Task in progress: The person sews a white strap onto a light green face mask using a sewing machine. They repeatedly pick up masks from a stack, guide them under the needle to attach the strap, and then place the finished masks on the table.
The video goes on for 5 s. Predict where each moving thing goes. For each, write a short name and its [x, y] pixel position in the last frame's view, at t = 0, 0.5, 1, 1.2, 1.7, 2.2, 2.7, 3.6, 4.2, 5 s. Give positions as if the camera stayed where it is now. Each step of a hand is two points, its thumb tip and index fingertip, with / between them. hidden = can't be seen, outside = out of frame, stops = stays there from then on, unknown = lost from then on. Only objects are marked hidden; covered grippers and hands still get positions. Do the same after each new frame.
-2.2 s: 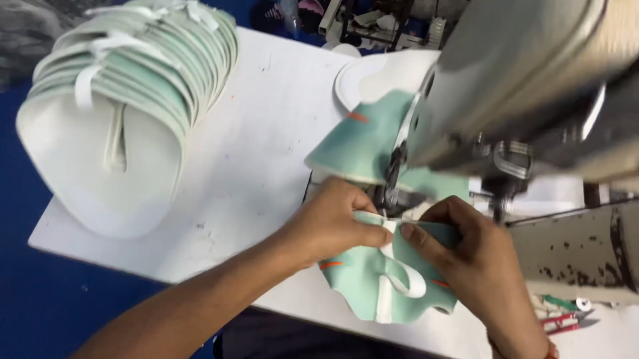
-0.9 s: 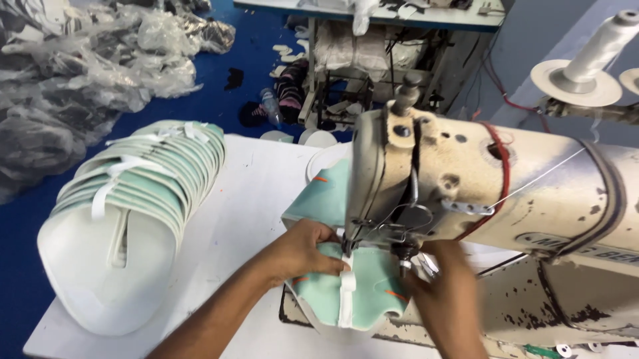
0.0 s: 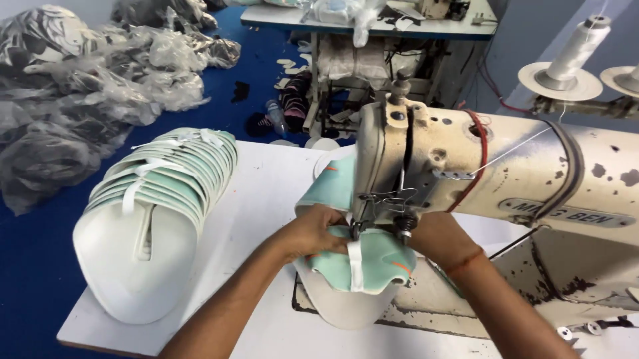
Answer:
light green mask with white strap: [354, 271] [355, 253] [348, 277] [353, 270] [348, 265] [349, 263] [350, 260] [346, 258] [343, 251] [347, 245]
light green mask with white strap: [332, 182] [347, 124] [489, 219] stops
left hand: [354, 251]/[358, 235] [354, 235]/[348, 227] [336, 298]/[322, 258] [317, 287]/[321, 249] [339, 315]/[344, 289] [356, 279]/[359, 282] [351, 286]/[354, 292] [337, 284]/[346, 301] [347, 261]/[352, 275] [348, 252]/[354, 261]
right hand: [397, 235]/[393, 220] [431, 180]/[430, 173] [353, 301]/[364, 269] [395, 291]/[376, 264] [387, 282]/[371, 267] [388, 300]/[390, 286] [369, 295]/[358, 296] [361, 293]/[353, 296] [393, 286]/[396, 266] [367, 281]/[367, 261]

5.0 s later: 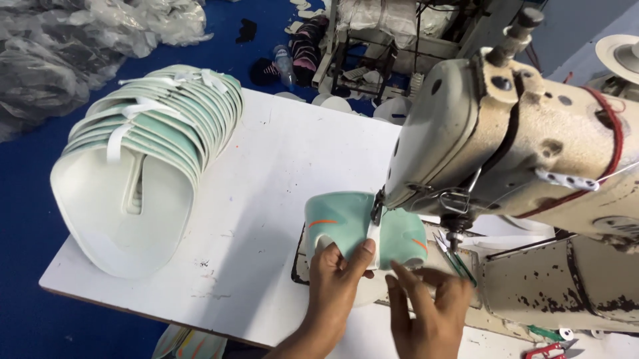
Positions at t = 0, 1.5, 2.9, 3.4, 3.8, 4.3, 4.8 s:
light green mask with white strap: [366, 234] [364, 229] [363, 225] [352, 250] [361, 236] [359, 242] [354, 236]
left hand: [369, 243]/[372, 252] [373, 248]/[373, 266] [377, 233]/[376, 247] [359, 179]/[347, 193] [343, 228]/[350, 236] [364, 228]/[369, 222] [362, 220]/[366, 215]
right hand: [387, 278]/[394, 258] [381, 268]/[373, 267] [398, 245]/[403, 219] [409, 233]/[407, 212] [384, 271]/[392, 253] [349, 273]/[406, 212] [351, 260]/[394, 210]

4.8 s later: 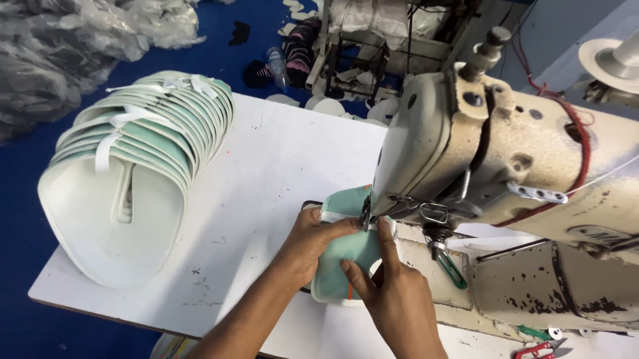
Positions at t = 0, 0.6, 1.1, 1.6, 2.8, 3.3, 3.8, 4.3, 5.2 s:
light green mask with white strap: [349, 241] [353, 249] [353, 244] [355, 250] [362, 236] [365, 232] [363, 229] [361, 221] [358, 203]
left hand: [357, 225]/[362, 219] [359, 227]/[363, 222] [357, 225]/[364, 216] [350, 258]/[352, 272] [362, 241]/[361, 242] [364, 243]/[362, 248] [367, 248]/[362, 257] [368, 237]/[367, 247] [357, 222]/[359, 243]
right hand: [346, 265]/[390, 214] [347, 267]/[392, 216] [348, 262]/[393, 212] [393, 255]/[402, 225] [391, 283]/[376, 234] [402, 285]/[384, 234] [415, 286]/[383, 250] [411, 282]/[385, 238] [401, 276]/[379, 229]

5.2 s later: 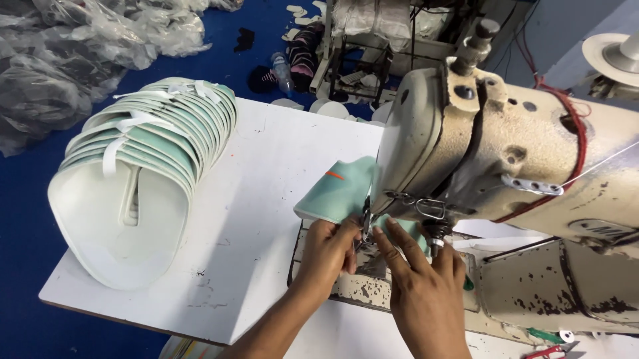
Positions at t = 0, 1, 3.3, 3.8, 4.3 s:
light green mask with white strap: [357, 201] [360, 205] [348, 225] [354, 223] [334, 229]
left hand: [356, 220]/[359, 241] [346, 234]/[348, 247] [351, 203]/[329, 216] [356, 237]/[351, 249] [322, 230]/[315, 237]
right hand: [402, 273]/[378, 226] [593, 309]/outside unknown

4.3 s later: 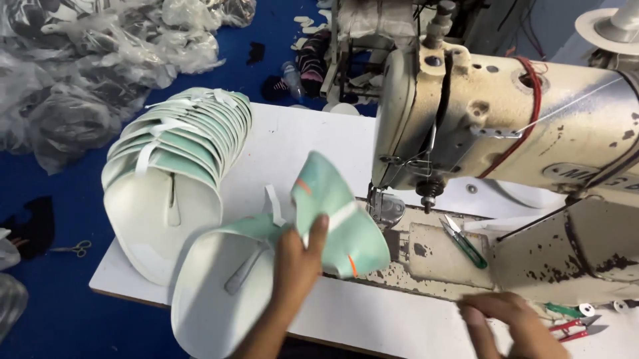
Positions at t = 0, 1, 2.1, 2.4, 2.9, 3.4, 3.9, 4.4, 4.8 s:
light green mask with white strap: [337, 217] [296, 218] stops
left hand: [326, 219]/[321, 227] [360, 205]/[366, 194] [364, 214]/[362, 208] [363, 215]/[358, 216] [373, 214]/[365, 209] [366, 206]/[360, 203] [363, 213]/[362, 203] [356, 210]/[362, 206] [315, 194]/[310, 191]

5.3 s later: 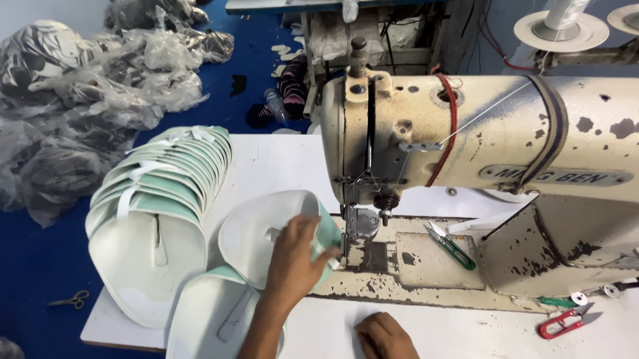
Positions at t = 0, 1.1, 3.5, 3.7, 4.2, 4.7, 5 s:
light green mask with white strap: [280, 239] [292, 219] stops
light green mask with white strap: [220, 319] [247, 341] [372, 358] [365, 357] [363, 351] outside outside
left hand: [326, 250]/[317, 223] [311, 333]/[300, 304] outside outside outside outside outside
right hand: [362, 342]/[360, 332] [341, 347]/[338, 323] outside outside outside outside outside

